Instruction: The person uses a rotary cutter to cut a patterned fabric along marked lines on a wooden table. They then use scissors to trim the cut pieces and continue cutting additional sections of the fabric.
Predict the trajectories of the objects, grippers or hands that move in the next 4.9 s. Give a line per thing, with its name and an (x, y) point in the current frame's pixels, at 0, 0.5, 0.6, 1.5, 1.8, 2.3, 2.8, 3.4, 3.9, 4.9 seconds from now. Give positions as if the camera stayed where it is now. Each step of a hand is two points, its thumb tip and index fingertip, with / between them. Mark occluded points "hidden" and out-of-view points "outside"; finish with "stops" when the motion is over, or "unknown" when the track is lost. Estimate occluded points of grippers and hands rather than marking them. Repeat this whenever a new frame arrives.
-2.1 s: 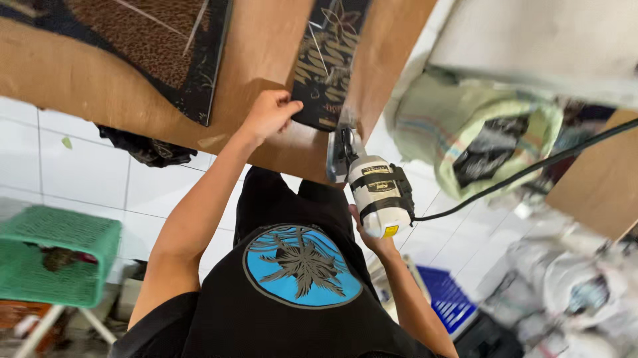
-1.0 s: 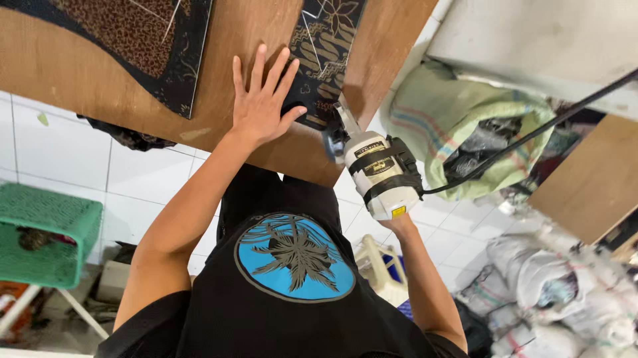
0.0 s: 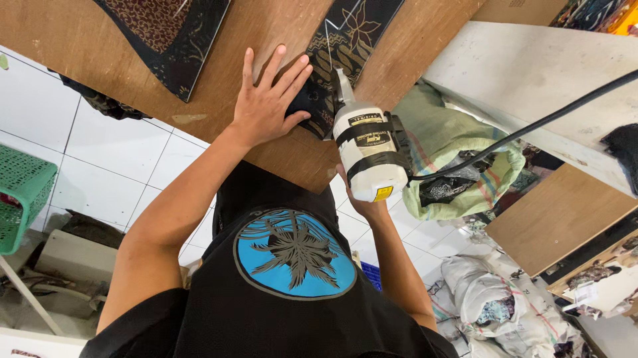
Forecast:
white electric fabric cutter: (367, 149) (367, 110) (366, 99) (356, 95) (344, 164) (326, 199) (298, 189) (301, 184) (313, 173) (337, 204)
long black patterned fabric strip: (354, 40) (354, 40) (354, 40) (354, 40) (354, 40) (364, 37) (348, 52) outside stops
triangular patterned fabric offcut: hidden hidden hidden (277, 122) (279, 136) stops
left hand: (309, 116)/(309, 66) (308, 115)/(308, 65) (308, 114)/(308, 64) (270, 136)/(268, 111) (273, 106)/(263, 74) (332, 65)/(331, 69) (339, 75)/(326, 86) (335, 74)/(359, 52) (335, 78)/(359, 54) (333, 65)/(361, 37)
right hand: (339, 171)/(344, 160) (332, 136)/(341, 129) (330, 126)/(340, 115) (328, 130)/(337, 126) (329, 194)/(326, 188) (312, 223)/(316, 209) (279, 214)/(286, 199) (269, 197)/(276, 178) (279, 170)/(279, 169) (320, 222)/(322, 209)

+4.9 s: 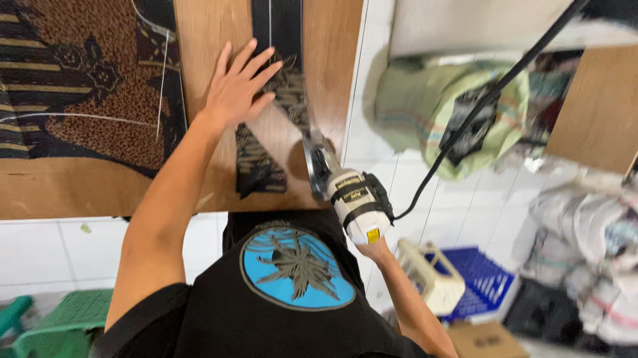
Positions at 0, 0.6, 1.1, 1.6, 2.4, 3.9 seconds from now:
white electric fabric cutter: (355, 201) (447, 111) (470, 46) outside outside outside
triangular patterned fabric offcut: (256, 169) (250, 149) (251, 150) (237, 141) (248, 71) hidden
left hand: (274, 95)/(280, 62) (272, 146)/(246, 140) (265, 153)/(235, 153) (249, 149)/(226, 150) (263, 71)/(258, 80) outside
right hand: (347, 224)/(343, 212) (429, 143)/(430, 129) (443, 96)/(450, 98) outside outside (448, 5)/outside

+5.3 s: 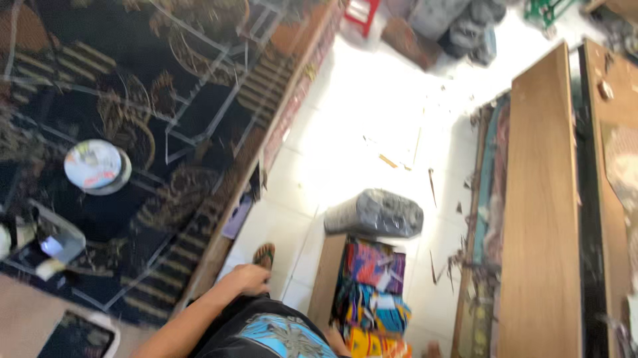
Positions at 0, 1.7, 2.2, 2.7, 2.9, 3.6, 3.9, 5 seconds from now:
large black tailor's scissors: hidden outside outside outside outside outside (369, 4) outside
left hand: (269, 290)/(270, 278) outside outside unknown
right hand: (314, 310)/(317, 313) outside outside outside outside (312, 61)/(306, 55) (315, 95)/(305, 88) (202, 254)/(201, 247)

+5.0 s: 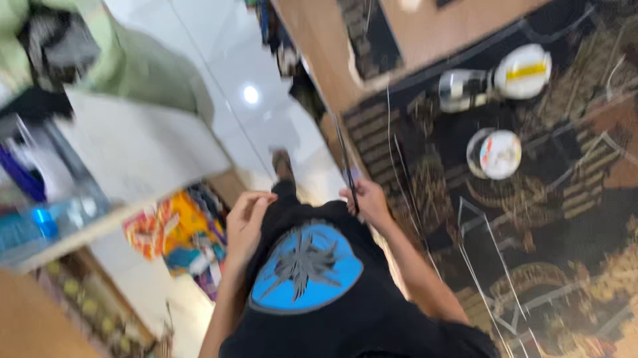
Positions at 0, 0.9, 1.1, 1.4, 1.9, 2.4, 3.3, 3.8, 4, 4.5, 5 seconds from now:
long black patterned fabric strip: (371, 25) (371, 25) (371, 25) outside outside outside outside stops
large black tailor's scissors: (349, 174) outside outside outside outside outside outside outside outside outside outside
left hand: (263, 200)/(269, 198) outside outside outside outside outside outside outside outside outside outside
right hand: (341, 195)/(348, 197) (305, 44)/(312, 53) (298, 32)/(305, 42) (265, 28)/(275, 37) (210, 11)/(218, 28) outside/(182, 2) outside outside outside outside outside

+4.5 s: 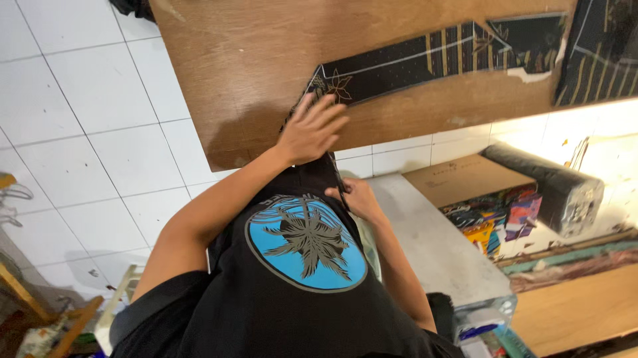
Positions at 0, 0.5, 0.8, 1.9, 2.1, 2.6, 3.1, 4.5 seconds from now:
long black patterned fabric strip: (397, 68) (397, 75) (394, 76) (343, 118) stops
large black tailor's scissors: (339, 179) (338, 186) (334, 179) (249, 160) (257, 149) (253, 147) (241, 161) (323, 270)
left hand: (335, 135)/(343, 114) (293, 147)/(298, 123) (290, 132)/(292, 110) (314, 117)/(332, 115) (314, 119)/(334, 118) (315, 122)/(335, 120) (307, 127)/(326, 121) (352, 194)/(374, 182)
right hand: (328, 191)/(341, 197) (326, 210)/(332, 216) (321, 201)/(325, 206) (226, 169)/(211, 167) (237, 150)/(220, 150) (231, 144)/(216, 149) (211, 165)/(201, 172) (300, 274)/(298, 275)

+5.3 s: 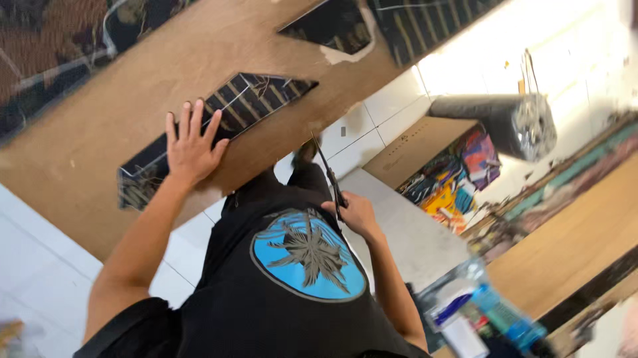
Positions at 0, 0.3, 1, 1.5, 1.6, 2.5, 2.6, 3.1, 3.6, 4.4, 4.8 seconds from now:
long black patterned fabric strip: (211, 124) (180, 129) (145, 104) stops
large black tailor's scissors: (331, 177) (339, 145) (304, 143) (315, 160) (314, 157) (344, 64) (334, 50) (311, 22) (301, 41) (321, 30) (319, 32)
left hand: (228, 139)/(219, 109) (241, 133)/(230, 104) (271, 110)/(263, 80) (328, 107)/(329, 76) (340, 106)/(340, 75) (279, 80)/(251, 62) (276, 78)/(252, 65) (298, 79)/(275, 66) (301, 80)/(284, 68) (276, 11)/outside (271, 14)/(252, 2)
right hand: (324, 205)/(337, 207) (337, 169)/(349, 172) (305, 165)/(314, 172) (303, 166)/(315, 172) (304, 167)/(316, 173) (358, 91)/(372, 88) (355, 72)/(368, 67) (337, 28)/(346, 16) (322, 42)/(329, 28) (329, 46)/(337, 24) (329, 48)/(339, 22)

